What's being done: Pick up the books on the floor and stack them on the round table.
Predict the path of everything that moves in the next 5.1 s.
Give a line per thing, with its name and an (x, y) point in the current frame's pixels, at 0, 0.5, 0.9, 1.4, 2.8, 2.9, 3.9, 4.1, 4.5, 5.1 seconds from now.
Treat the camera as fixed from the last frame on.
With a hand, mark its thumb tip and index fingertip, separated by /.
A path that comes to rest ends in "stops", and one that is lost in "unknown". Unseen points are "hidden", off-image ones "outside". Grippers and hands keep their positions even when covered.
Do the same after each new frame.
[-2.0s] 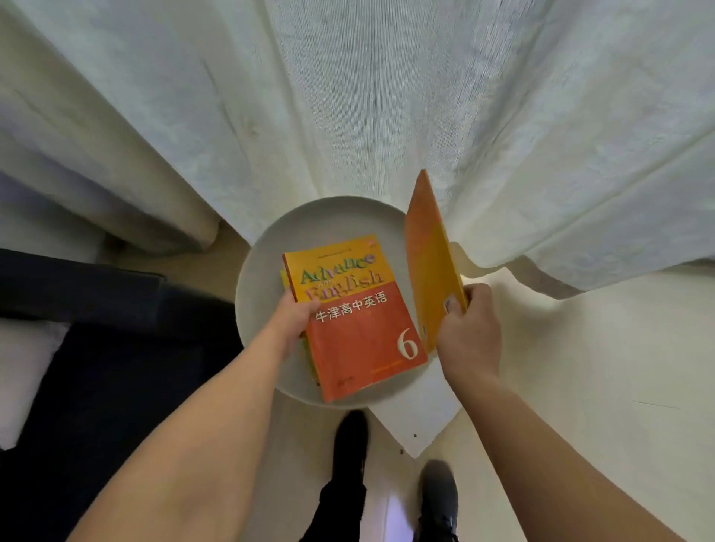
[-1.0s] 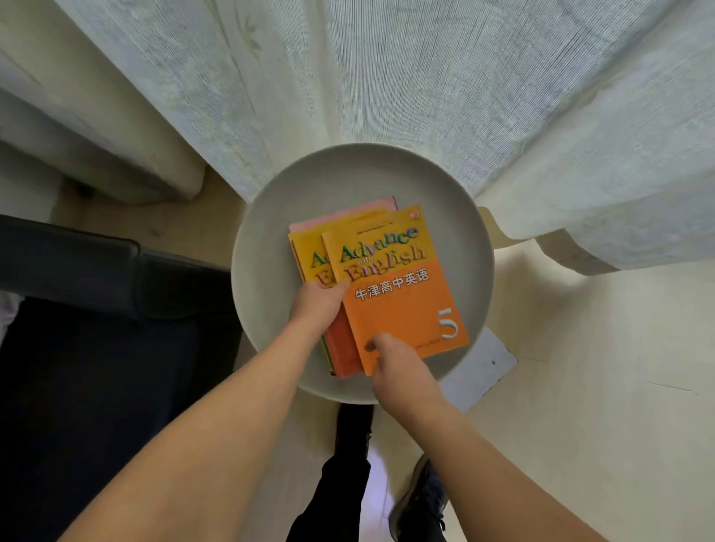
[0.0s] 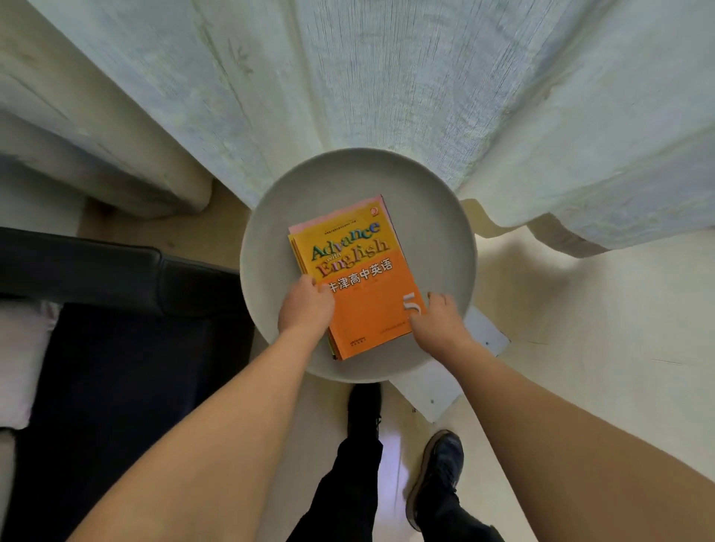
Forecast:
left hand: (323, 282)/(320, 287) (511, 317)/(483, 298) outside outside outside outside outside outside outside outside
right hand: (418, 313)/(422, 302) (672, 468)/(660, 393) outside outside outside outside outside outside outside outside

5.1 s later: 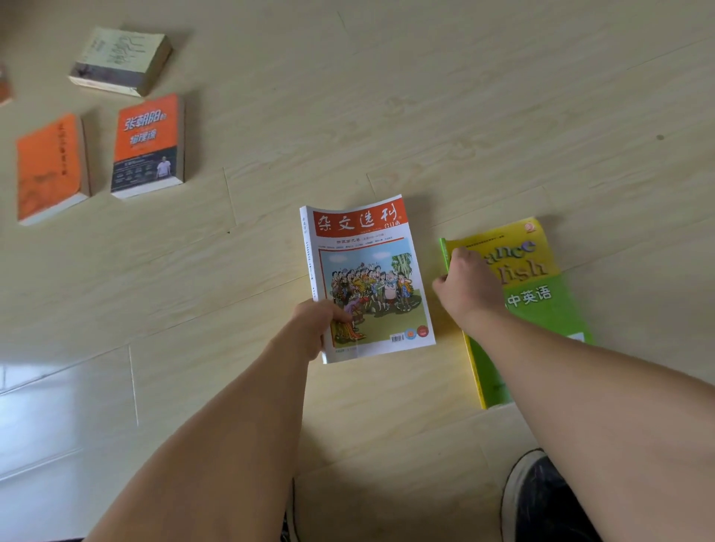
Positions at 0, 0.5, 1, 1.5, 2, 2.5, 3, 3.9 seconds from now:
white magazine with red header and cartoon cover: (368, 279) (368, 278) (368, 277) (331, 273) hidden hidden hidden hidden
green and yellow English textbook 7: (520, 311) (518, 309) (511, 301) (401, 267) hidden hidden hidden hidden
left hand: (353, 324)/(341, 313) (354, 321)/(340, 310) (354, 317)/(339, 308) (324, 293)/(310, 292) unknown
right hand: (442, 274)/(458, 263) (439, 311)/(452, 253) (459, 291)/(459, 249) (404, 256)/(400, 237) unknown

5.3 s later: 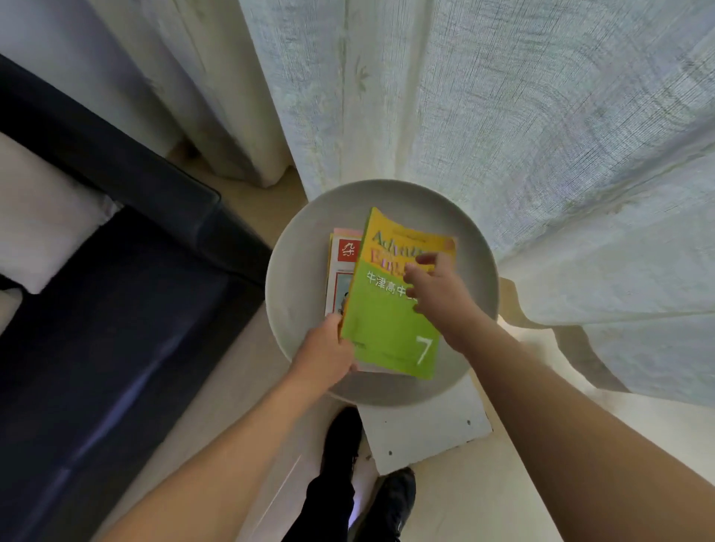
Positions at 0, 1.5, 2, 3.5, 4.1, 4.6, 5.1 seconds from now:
green and yellow English textbook 7: (398, 294) (373, 334) (373, 334) hidden hidden hidden hidden
left hand: (342, 340)/(355, 330) outside/(387, 465) unknown
right hand: (407, 266)/(414, 263) outside unknown

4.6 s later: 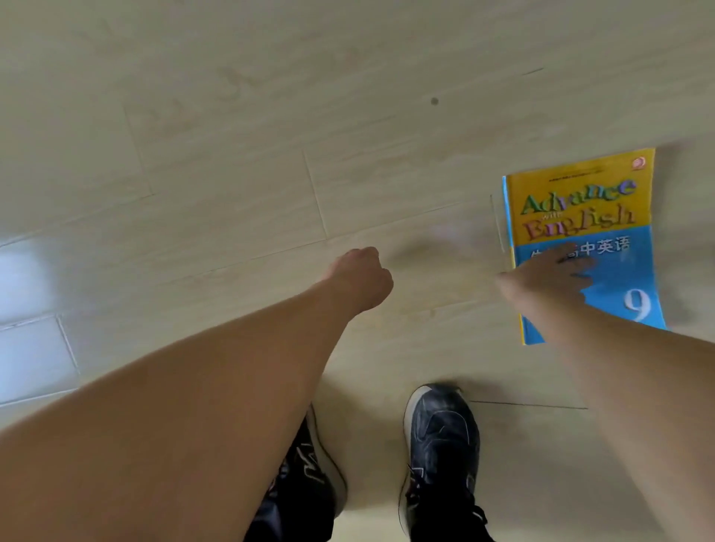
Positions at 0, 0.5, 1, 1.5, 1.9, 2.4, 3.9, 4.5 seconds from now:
blue and yellow English textbook 9: (584, 244) (520, 228) hidden hidden hidden hidden outside hidden
left hand: (376, 268)/(373, 266) (343, 274)/(345, 272) outside unknown
right hand: (510, 277)/(574, 246) (489, 256)/(498, 255) outside unknown

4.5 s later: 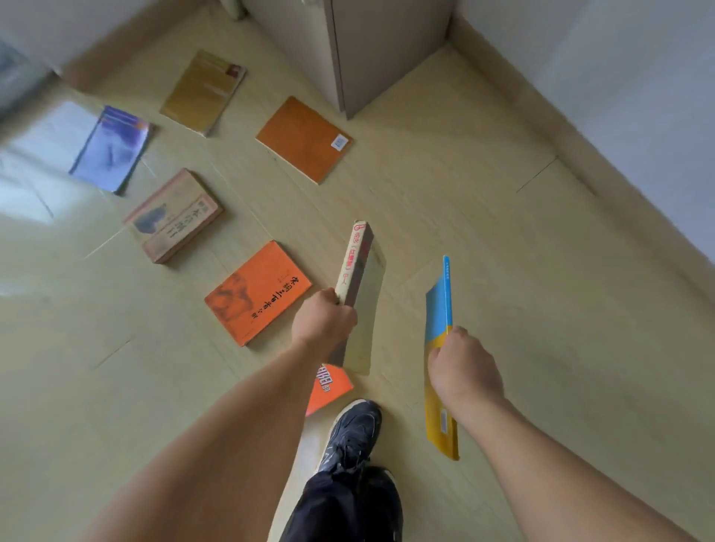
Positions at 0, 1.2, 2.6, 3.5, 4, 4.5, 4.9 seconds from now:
blue and yellow English textbook 9: (440, 358) hidden hidden hidden hidden outside outside
thick cream book with gray stripe: (357, 297) hidden hidden hidden hidden outside outside

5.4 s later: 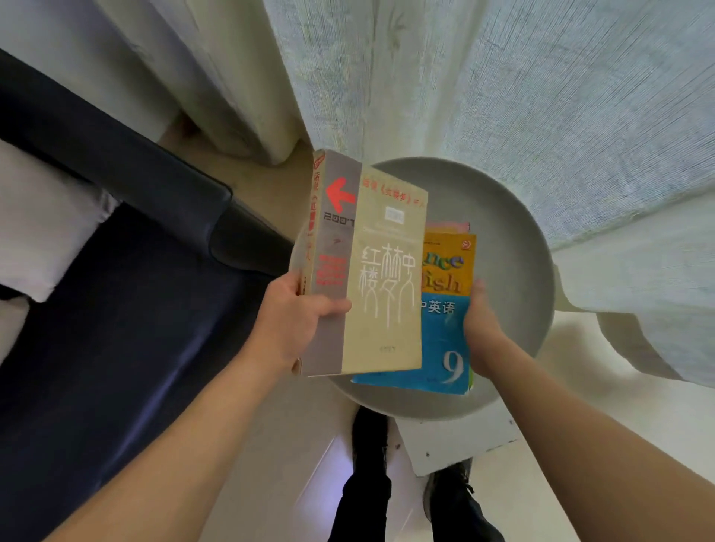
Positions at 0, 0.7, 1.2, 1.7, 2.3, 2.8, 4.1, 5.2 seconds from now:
thick cream book with gray stripe: (364, 268) (424, 308) (455, 360) (455, 360) (455, 360) hidden hidden hidden
left hand: (345, 303)/(343, 276) (390, 329)/(371, 303) (653, 458)/(572, 396) unknown
right hand: (479, 281)/(432, 301) (467, 303)/(461, 305) outside unknown

